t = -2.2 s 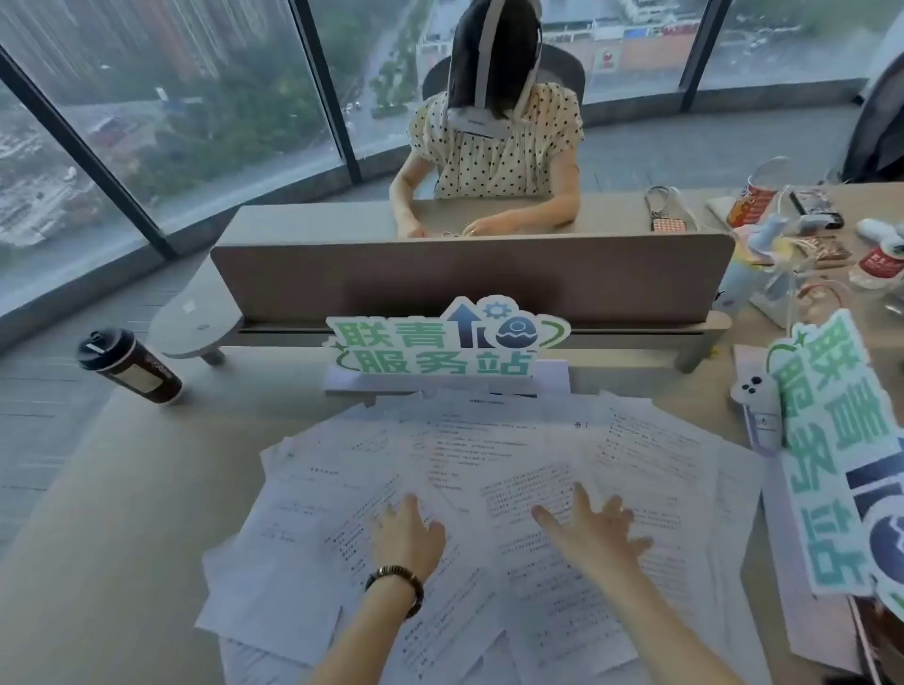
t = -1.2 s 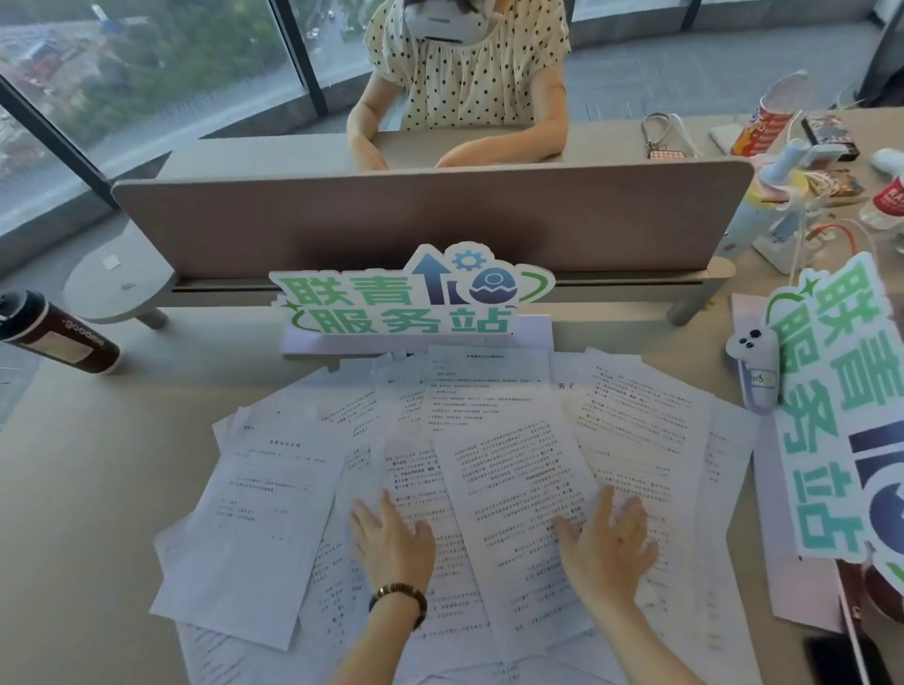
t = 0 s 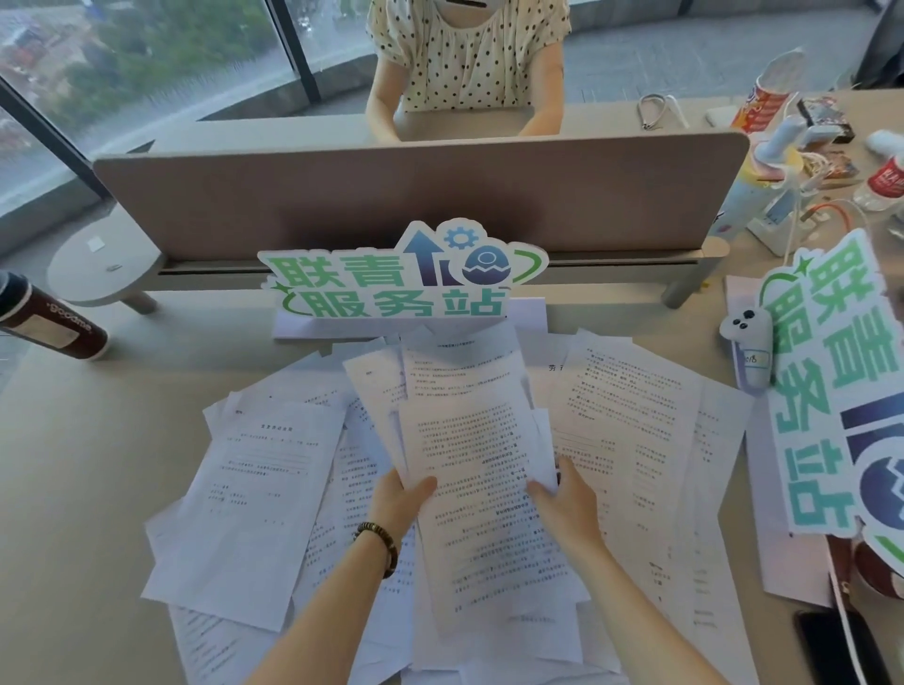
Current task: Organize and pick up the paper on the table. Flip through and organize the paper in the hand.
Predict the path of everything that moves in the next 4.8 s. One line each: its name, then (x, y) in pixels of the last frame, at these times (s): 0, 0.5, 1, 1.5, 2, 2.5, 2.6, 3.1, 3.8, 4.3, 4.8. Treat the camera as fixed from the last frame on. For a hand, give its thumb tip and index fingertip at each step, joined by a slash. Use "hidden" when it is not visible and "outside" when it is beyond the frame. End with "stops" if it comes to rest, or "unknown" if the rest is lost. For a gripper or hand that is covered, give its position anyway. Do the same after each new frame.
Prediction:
stack of printed papers: (473, 494) (480, 488) (480, 495) (483, 531) (478, 530) (465, 486) (469, 484) (477, 462) (469, 451) (472, 517) (483, 518)
left hand: (435, 480)/(434, 468) (429, 464)/(439, 470) (441, 479)/(446, 467) (444, 481)/(453, 474) (436, 484)/(442, 470) (418, 453)/(424, 445) (417, 463)/(424, 457) (417, 439)/(426, 439) (433, 450)/(443, 444) (422, 467)/(433, 461) (440, 489)/(449, 473)
right hand: (531, 481)/(535, 463) (543, 468)/(534, 454) (525, 484)/(524, 449) (534, 483)/(528, 480) (535, 495)/(525, 479) (545, 461)/(535, 453) (552, 466)/(545, 451) (569, 445)/(559, 436) (525, 429)/(518, 408) (548, 472)/(604, 426) (537, 490)/(610, 420)

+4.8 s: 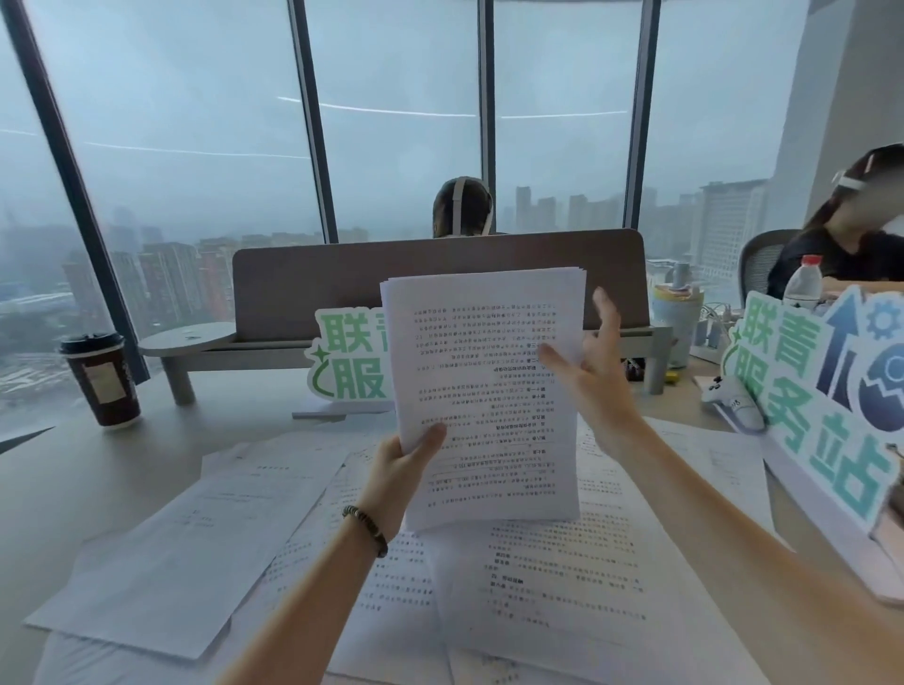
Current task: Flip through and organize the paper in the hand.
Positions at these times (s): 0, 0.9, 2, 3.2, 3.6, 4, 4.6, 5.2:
stack of printed papers: (487, 400) (471, 456) (478, 492) (463, 483) (467, 489) (455, 487) (445, 490) (417, 440)
printed sheets with section headings: (551, 572) (573, 577) (596, 575) (600, 537) (599, 539) (584, 521) (596, 473) (538, 464)
left hand: (444, 430)/(453, 431) (438, 461)/(446, 468) (432, 483)/(443, 494) (424, 485)/(432, 490) (423, 486)/(433, 492) (410, 481)/(420, 487) (408, 489)/(418, 492) (423, 454)/(444, 467)
right hand: (532, 350)/(580, 294) (556, 468)/(580, 472) (563, 493)/(608, 464) (596, 478)/(606, 466) (582, 475)/(585, 468) (597, 467)/(617, 469) (565, 381)/(569, 391) (583, 421)/(588, 410)

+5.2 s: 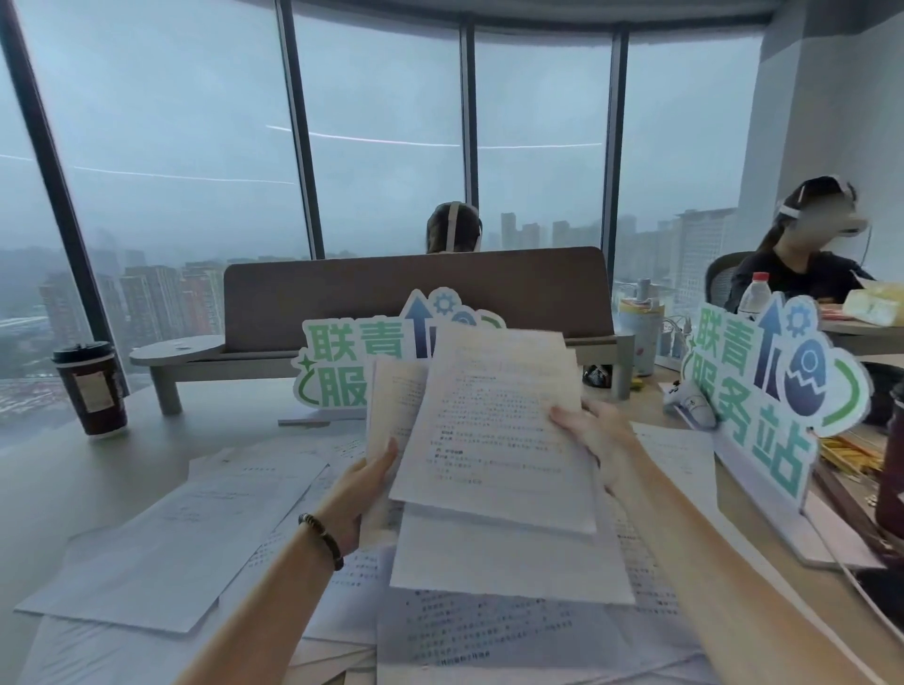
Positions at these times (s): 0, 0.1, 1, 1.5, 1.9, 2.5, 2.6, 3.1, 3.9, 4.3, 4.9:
stack of printed papers: (395, 431) (404, 431) (466, 362) (465, 401) (464, 409) (451, 435) (437, 457) (440, 479) (439, 479) (456, 484) (461, 486)
printed sheets with signature page: (494, 628) (494, 628) (494, 628) (494, 628) (494, 628) (494, 628) (494, 628) (501, 577) (537, 557) (558, 558) (573, 545)
left hand: (401, 444)/(420, 456) (409, 441)/(429, 450) (426, 403)/(433, 389) (424, 438)/(431, 426) (429, 439)/(434, 425) (406, 440)/(418, 445) (395, 454)/(405, 456) (399, 469)/(404, 488) (402, 464)/(405, 493) (412, 470)/(411, 496) (420, 473)/(424, 491)
right hand: (546, 413)/(551, 404) (544, 434)/(544, 430) (526, 355)/(532, 336) (514, 374)/(538, 336) (506, 312)/(517, 264) (516, 423)/(516, 416) (531, 442)/(548, 441) (529, 487)/(553, 467) (562, 460)/(569, 476) (558, 444)/(574, 477) (549, 487)/(560, 489)

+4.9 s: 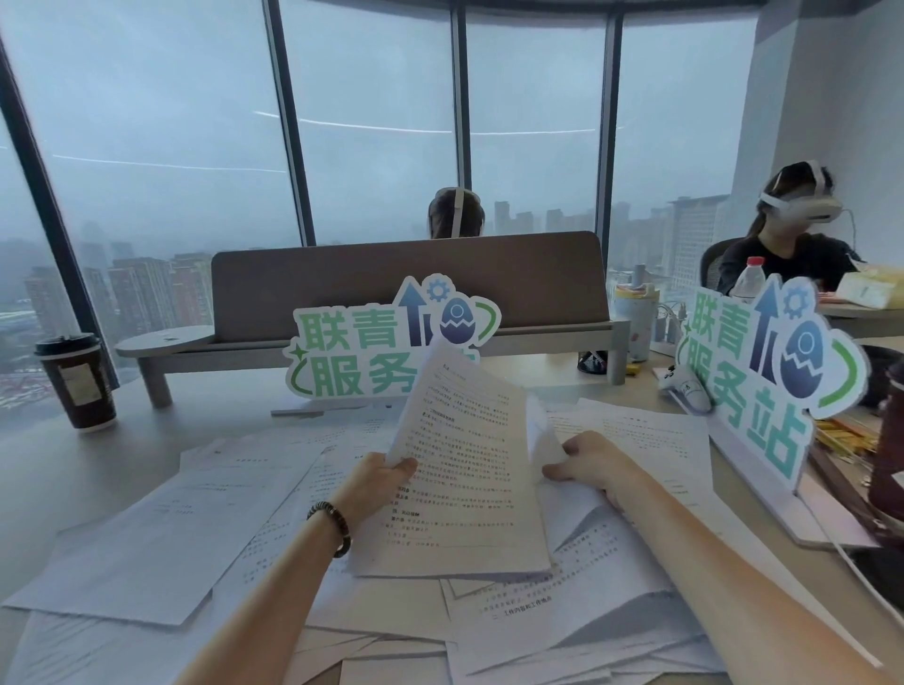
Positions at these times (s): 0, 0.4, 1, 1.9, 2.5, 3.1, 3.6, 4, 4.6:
stack of printed papers: (456, 473) (438, 474) (429, 476) (462, 440) (473, 372) (465, 350) (466, 386) (461, 394) (458, 386)
printed sheets with signature page: (572, 530) (565, 503) (563, 466) hidden hidden hidden hidden hidden hidden
left hand: (415, 461)/(420, 479) (400, 465)/(404, 478) (401, 470)/(405, 483) (413, 442)/(416, 442) (417, 425)/(424, 400) (416, 412)/(423, 395) (419, 424)/(427, 414) (411, 414)/(422, 413) (418, 424)/(427, 421)
right hand: (545, 473)/(556, 475) (568, 443)/(579, 448) (535, 371)/(530, 373) (525, 420)/(523, 419) (539, 383)/(534, 368) (521, 374)/(524, 359) (519, 383)/(535, 350) (515, 381)/(555, 321) (521, 408)/(521, 401)

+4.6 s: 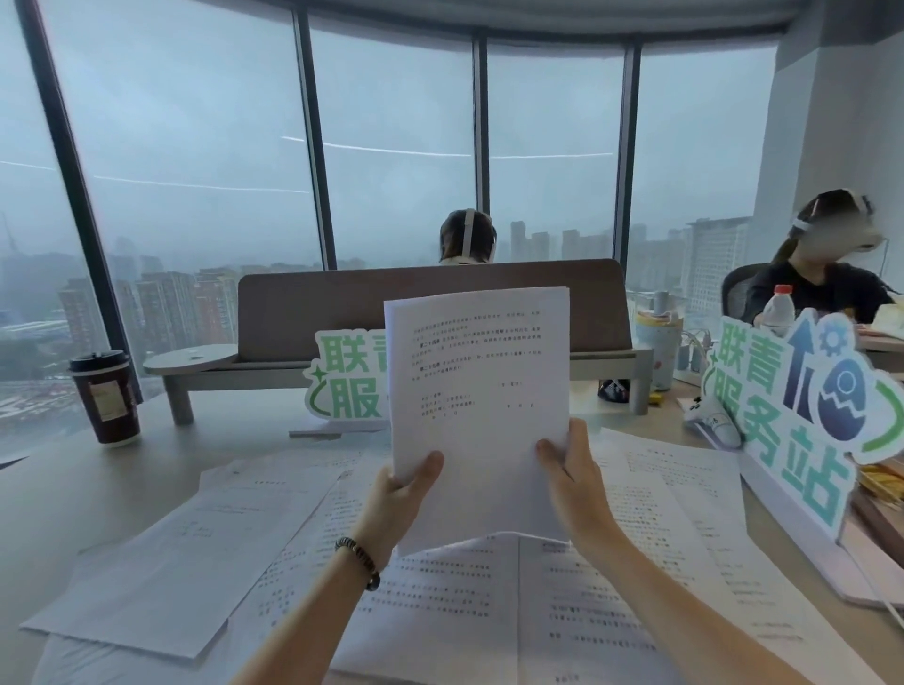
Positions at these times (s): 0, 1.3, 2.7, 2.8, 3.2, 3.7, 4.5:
stack of printed papers: (480, 417) (470, 506) (474, 502) (474, 500) (485, 508) stops
densely printed sheets: (593, 579) (610, 564) (623, 546) (637, 553) (647, 562) (656, 562) (586, 403)
left hand: (439, 455)/(448, 452) (423, 495)/(421, 514) (429, 494)/(431, 511) (429, 493)/(433, 509) (437, 500)/(441, 516) stops
right hand: (544, 442)/(545, 434) (581, 498)/(627, 488) (626, 504)/(655, 485) (646, 499)/(677, 483) (687, 516)/(690, 509) (688, 518)/(703, 501) (553, 331)/(571, 329)

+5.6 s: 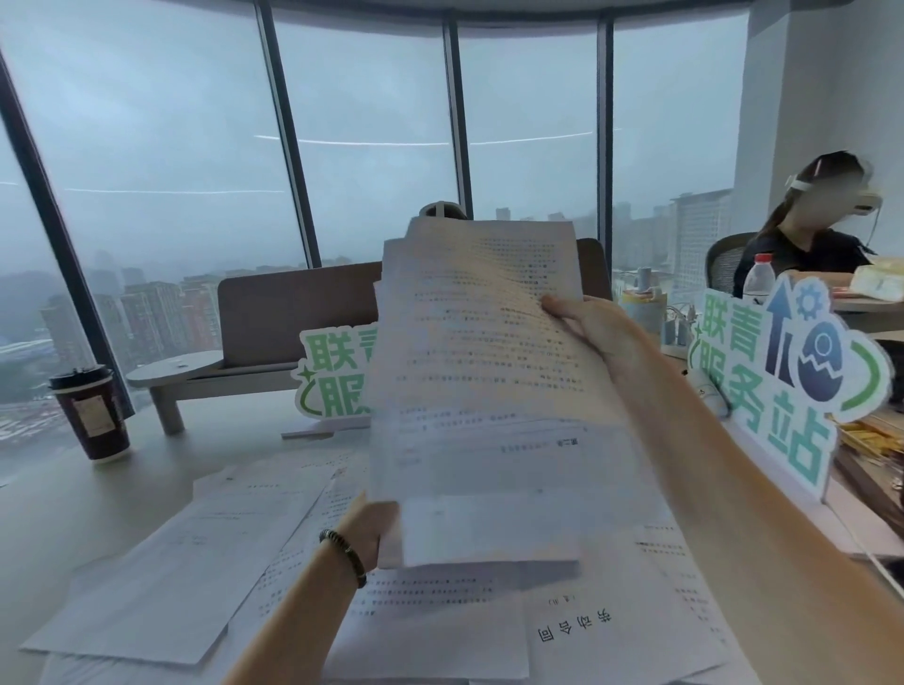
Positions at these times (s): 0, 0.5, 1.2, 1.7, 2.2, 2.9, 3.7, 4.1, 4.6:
stack of printed papers: hidden (427, 435) (408, 434) (469, 459) (497, 456) (464, 412) (458, 494) stops
densely printed sheets: (494, 360) (529, 419) (539, 437) (512, 458) hidden hidden hidden hidden hidden
contract title sheet: (614, 600) (614, 600) (614, 600) (614, 600) (614, 600) (614, 600) (591, 583) (589, 574) (600, 529)
right hand: (539, 308)/(537, 308) (581, 388)/(579, 383) (584, 410)/(593, 398) (553, 444)/(556, 438) (542, 426)/(553, 413) (515, 398)/(527, 390) (564, 485)/(599, 479) (568, 495)/(585, 423) (635, 461)/(641, 457)

